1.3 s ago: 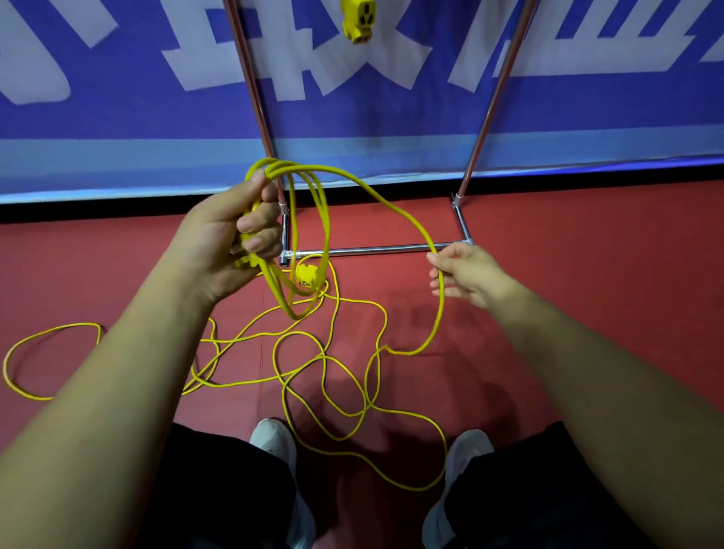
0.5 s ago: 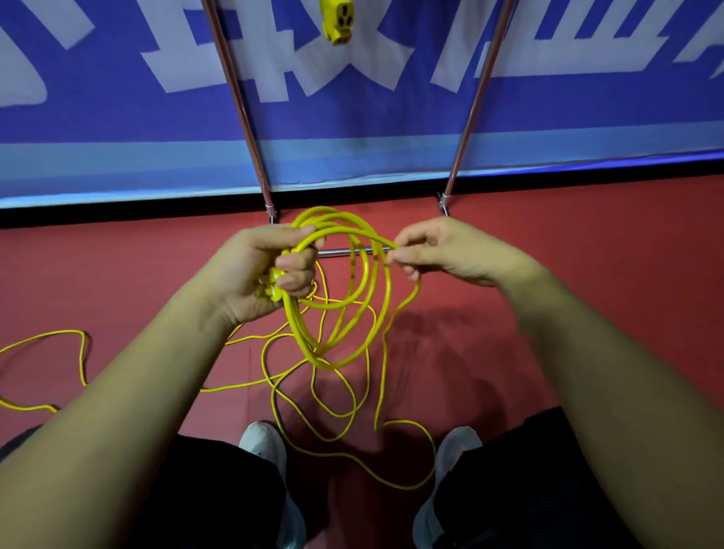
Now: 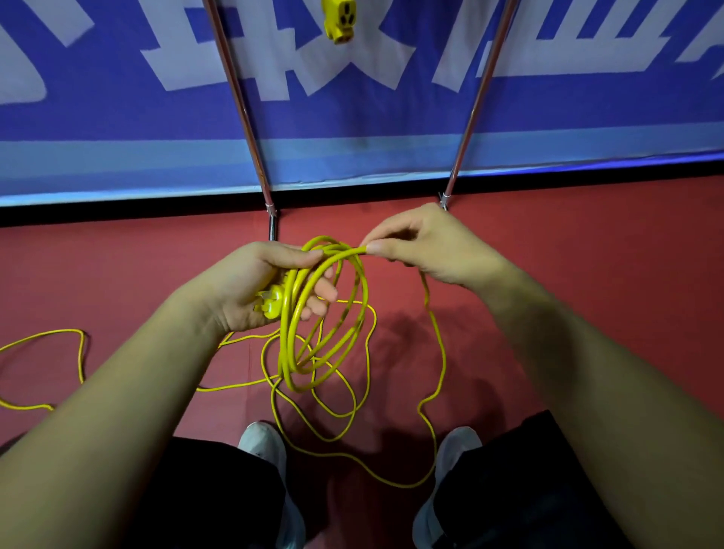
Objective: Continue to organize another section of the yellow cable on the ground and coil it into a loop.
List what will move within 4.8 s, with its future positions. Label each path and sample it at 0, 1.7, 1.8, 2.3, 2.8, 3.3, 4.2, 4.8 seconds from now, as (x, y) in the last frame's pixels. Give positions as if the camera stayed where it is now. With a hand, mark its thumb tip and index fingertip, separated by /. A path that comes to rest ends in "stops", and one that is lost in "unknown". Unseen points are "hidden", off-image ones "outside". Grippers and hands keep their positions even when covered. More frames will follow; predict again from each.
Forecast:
yellow extension cable: (317, 308) (262, 243) (257, 248) (329, 307) (300, 301) (306, 317) (308, 279) (272, 268)
left hand: (325, 255)/(332, 275) (252, 183)/(259, 207) (261, 191)/(274, 209) (334, 247)/(342, 269) (307, 248)/(315, 258) (335, 263)/(338, 287) unknown
right hand: (369, 247)/(362, 246) (395, 291)/(405, 290) (390, 304)/(400, 304) (356, 245)/(364, 254) (394, 237)/(390, 238) (339, 275)/(355, 260) (422, 258)/(424, 268) (362, 326)/(364, 326)

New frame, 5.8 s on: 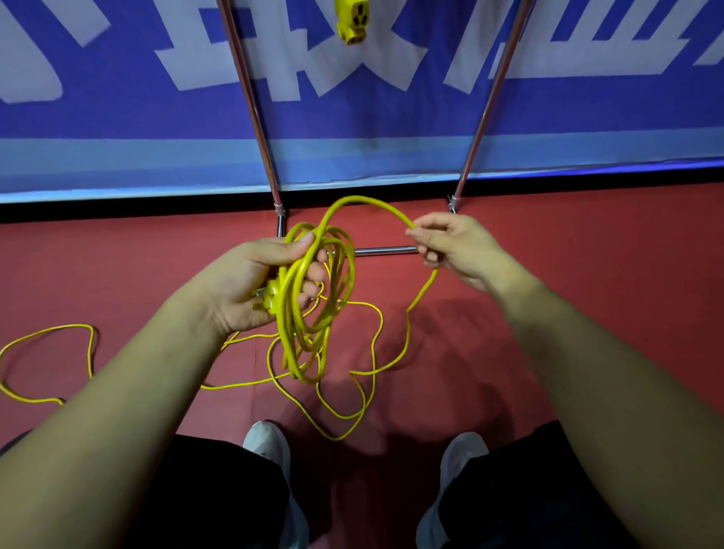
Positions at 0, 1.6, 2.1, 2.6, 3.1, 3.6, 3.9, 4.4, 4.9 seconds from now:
yellow extension cable: (308, 303) (335, 308) (289, 269) (266, 247) (309, 302) (303, 300) (307, 299) (311, 297) (317, 309)
right hand: (407, 236)/(409, 235) (383, 238)/(384, 238) (403, 296)/(407, 295) (369, 331)/(375, 338) (357, 254)/(358, 263) (397, 268)/(396, 272) (374, 240)/(367, 238) (378, 281)/(384, 275) (383, 250)/(372, 245)

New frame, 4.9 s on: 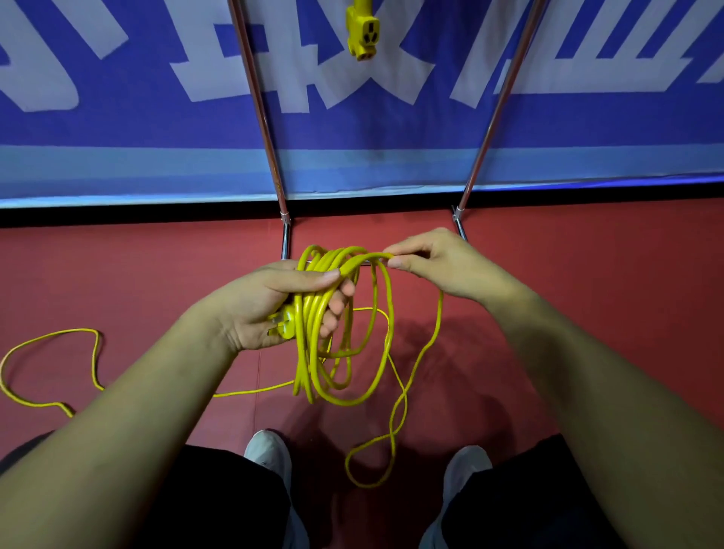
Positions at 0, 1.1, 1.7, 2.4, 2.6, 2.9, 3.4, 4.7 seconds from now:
yellow extension cable: (326, 319) (290, 258) (283, 302) (316, 317) (318, 311) (299, 316) (317, 301) (352, 342)
left hand: (344, 284)/(347, 293) (309, 219)/(309, 215) (309, 262)/(303, 269) (348, 279)/(354, 287) (355, 269)/(361, 278) (325, 262)/(333, 272) (338, 265)/(351, 274) (346, 308)/(353, 298)
right hand: (391, 261)/(380, 256) (377, 301)/(385, 305) (435, 272)/(427, 271) (369, 313)/(356, 314) (372, 274)/(379, 271) (408, 271)/(409, 276) (366, 260)/(365, 260) (389, 291)/(396, 290)

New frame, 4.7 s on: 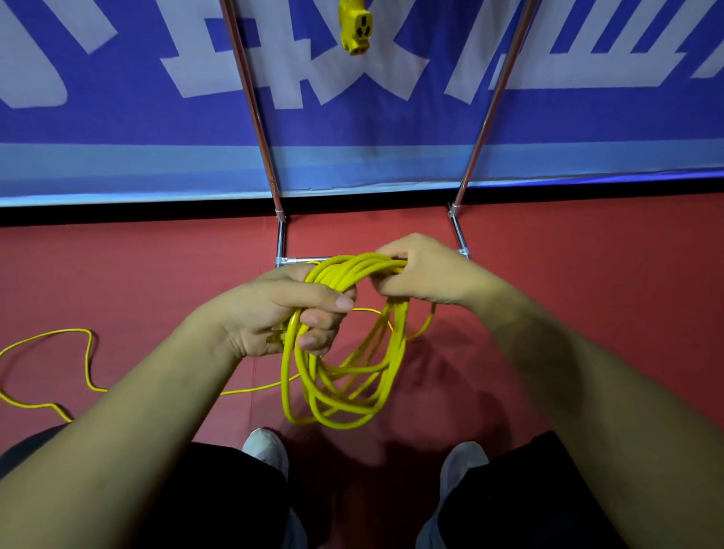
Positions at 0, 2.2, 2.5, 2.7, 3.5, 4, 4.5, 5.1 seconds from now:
yellow extension cable: (345, 340) (293, 256) (268, 248) (276, 265) (300, 308) (320, 300) (300, 296) (330, 278)
right hand: (383, 287)/(389, 286) (411, 280)/(410, 282) (375, 289)/(385, 294) (355, 321)/(358, 327) (380, 242)/(381, 243) (392, 276)/(399, 286) (399, 232)/(396, 252) (411, 276)/(425, 280)

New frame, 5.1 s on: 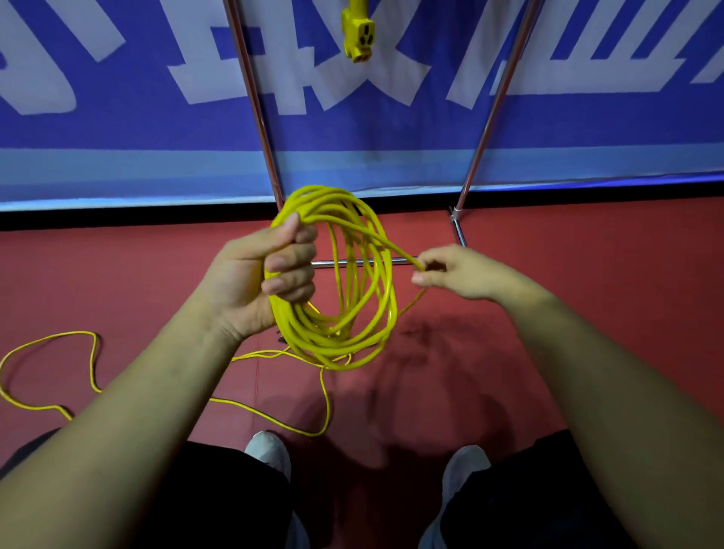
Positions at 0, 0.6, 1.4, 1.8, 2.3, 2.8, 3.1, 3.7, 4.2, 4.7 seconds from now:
yellow extension cable: (334, 281) (274, 257) (345, 310) (321, 313) (301, 308) (310, 308) (327, 327) (312, 308) (339, 296) (286, 266)
left hand: (314, 224)/(323, 240) (270, 196)/(275, 212) (348, 255)/(340, 267) (349, 279)/(359, 292) (328, 267)/(331, 279) (329, 266)/(339, 277) (352, 283)/(353, 291) (312, 261)/(323, 267) (322, 226)/(313, 256) (287, 205)/(281, 223)
right hand: (413, 279)/(427, 284) (385, 298)/(391, 302) (400, 283)/(398, 287) (380, 269)/(377, 279) (404, 268)/(405, 271) (402, 242)/(402, 257) (367, 272)/(378, 284) (397, 239)/(393, 257) (397, 264)/(404, 269) (460, 197)/(449, 208)

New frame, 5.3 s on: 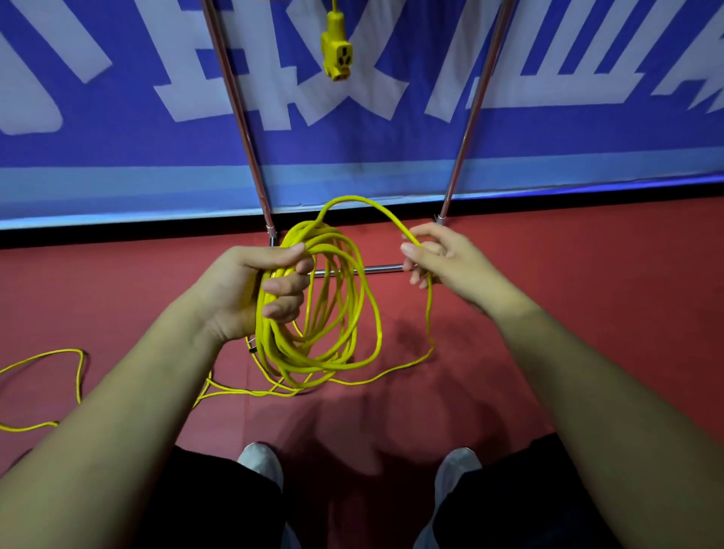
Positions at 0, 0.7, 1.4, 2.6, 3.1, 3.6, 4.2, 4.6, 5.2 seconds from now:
yellow extension cable: (317, 308) (320, 326) (278, 267) (298, 325) (311, 327) (320, 316) (309, 321) (311, 291) (250, 263)
left hand: (309, 255)/(302, 273) (325, 290)/(330, 294) (256, 201)/(271, 221) (318, 277)/(324, 287) (332, 282)/(348, 296) (334, 276)/(330, 277) (326, 289)/(340, 286) (290, 238)/(288, 244) (256, 209)/(263, 215)
right hand: (403, 247)/(405, 243) (391, 234)/(380, 234) (396, 282)/(404, 282) (393, 236)/(391, 245) (357, 249)/(356, 255) (383, 265)/(385, 271) (365, 254)/(355, 253) (391, 281)/(404, 287) (367, 303)/(378, 305)

